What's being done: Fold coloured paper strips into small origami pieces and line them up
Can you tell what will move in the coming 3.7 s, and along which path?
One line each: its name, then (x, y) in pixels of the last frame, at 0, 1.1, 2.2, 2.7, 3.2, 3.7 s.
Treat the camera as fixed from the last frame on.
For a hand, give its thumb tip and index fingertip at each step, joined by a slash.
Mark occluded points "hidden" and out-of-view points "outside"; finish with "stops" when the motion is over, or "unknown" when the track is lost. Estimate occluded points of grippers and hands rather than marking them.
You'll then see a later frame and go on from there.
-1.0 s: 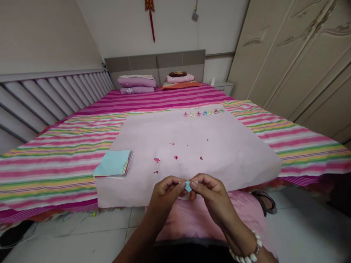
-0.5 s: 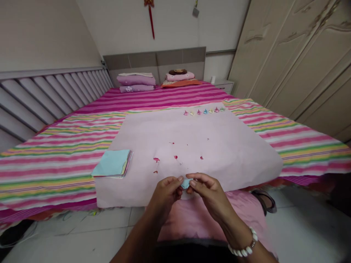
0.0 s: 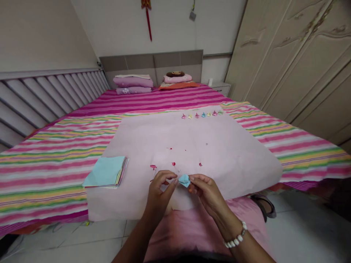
small light blue origami piece: (184, 180) (177, 159) stops
left hand: (176, 179)/(178, 177) (175, 159)/(178, 161) (171, 160)/(176, 159) (172, 161)/(177, 160) stops
right hand: (190, 177)/(188, 179) (179, 159)/(179, 160) (184, 159)/(180, 159) stops

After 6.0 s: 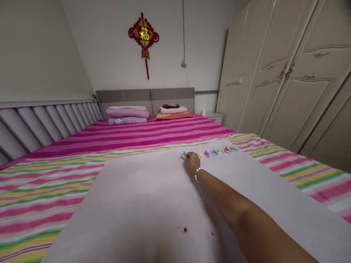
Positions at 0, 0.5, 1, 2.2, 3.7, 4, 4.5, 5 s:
right hand: (184, 155)/(185, 153) (185, 167)/(185, 164) outside outside unknown

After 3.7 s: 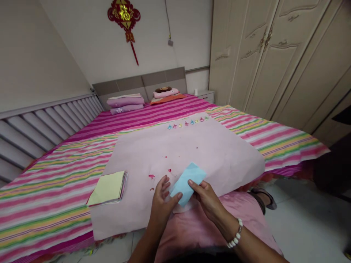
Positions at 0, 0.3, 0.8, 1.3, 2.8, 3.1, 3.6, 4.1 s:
light blue paper sheet: (187, 183) (185, 185) (179, 187) (172, 183) (177, 183) (177, 185) (183, 197) (186, 201)
left hand: (179, 192)/(168, 177) (181, 192)/(177, 185) (164, 181)/(168, 182) (171, 184)/(175, 184) (178, 190)/(178, 193) (179, 191)/(179, 193) (181, 194)/(180, 203) (183, 197)/(182, 202)
right hand: (189, 180)/(186, 185) (188, 182)/(187, 186) (188, 186)/(190, 187) (189, 190)/(187, 177) (181, 199)/(184, 198) (181, 196)/(183, 181) (182, 191)/(181, 191) (185, 188)/(185, 189)

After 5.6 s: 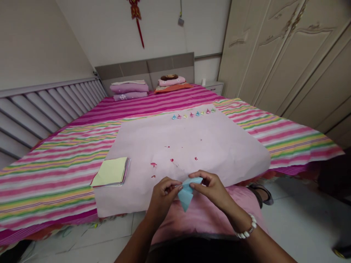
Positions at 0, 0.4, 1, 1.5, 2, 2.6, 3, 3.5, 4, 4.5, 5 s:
left hand: (182, 186)/(183, 185) (179, 181)/(179, 186) (184, 183)/(184, 188) (178, 180)/(177, 175) (183, 190)/(186, 188) (184, 192)/(188, 189) (184, 193)/(187, 190) (185, 189)/(187, 185) (190, 186)/(188, 179) (178, 190)/(179, 173) (181, 190)/(183, 178)
right hand: (190, 184)/(189, 177) (190, 182)/(186, 175) (179, 193)/(185, 196) (184, 189)/(194, 194) (192, 175)/(193, 190) (190, 180)/(192, 189) (190, 180)/(192, 188) (187, 188)/(186, 184) (187, 187)/(187, 190) (190, 187)/(186, 188) (192, 188)/(185, 184)

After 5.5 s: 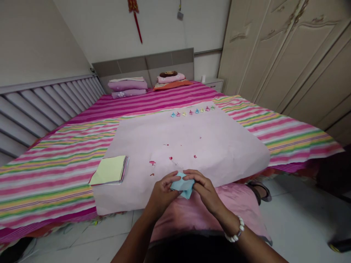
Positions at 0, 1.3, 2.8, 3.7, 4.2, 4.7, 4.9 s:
light blue paper sheet: (184, 185) (185, 175) (185, 182) (181, 182) (183, 181) stops
left hand: (182, 191)/(182, 178) (184, 183)/(182, 189) (181, 195)/(178, 181) (178, 188)/(180, 182) (177, 187)/(182, 184) (184, 184)/(183, 182) (185, 183)/(184, 180)
right hand: (192, 183)/(185, 179) (185, 179)/(187, 182) (186, 187)/(186, 187) (183, 184)/(186, 189) (187, 183)/(186, 183) (189, 179)/(187, 182) (185, 182)/(189, 185)

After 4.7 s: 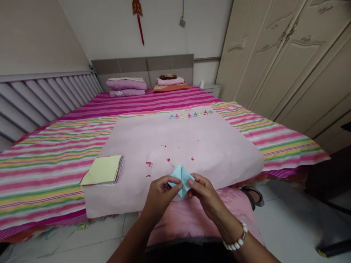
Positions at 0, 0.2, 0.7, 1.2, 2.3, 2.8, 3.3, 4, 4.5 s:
light blue paper sheet: (182, 180) (183, 183) (184, 181) (184, 176) (187, 168) (182, 170) (180, 178) (180, 174) (185, 175)
left hand: (182, 186)/(181, 184) (183, 185)/(182, 182) (182, 178)/(175, 164) (182, 177)/(180, 175) (182, 170)/(182, 178) (177, 170)/(177, 178) (175, 173)/(172, 183) (178, 168)/(178, 175) (178, 170)/(180, 177)
right hand: (187, 181)/(185, 184) (183, 184)/(187, 187) (185, 181)/(184, 183) (182, 177)/(183, 181) (186, 167)/(186, 171) (188, 163)/(187, 169) (180, 176)/(180, 180) (179, 171)/(180, 175) (184, 174)/(184, 175)

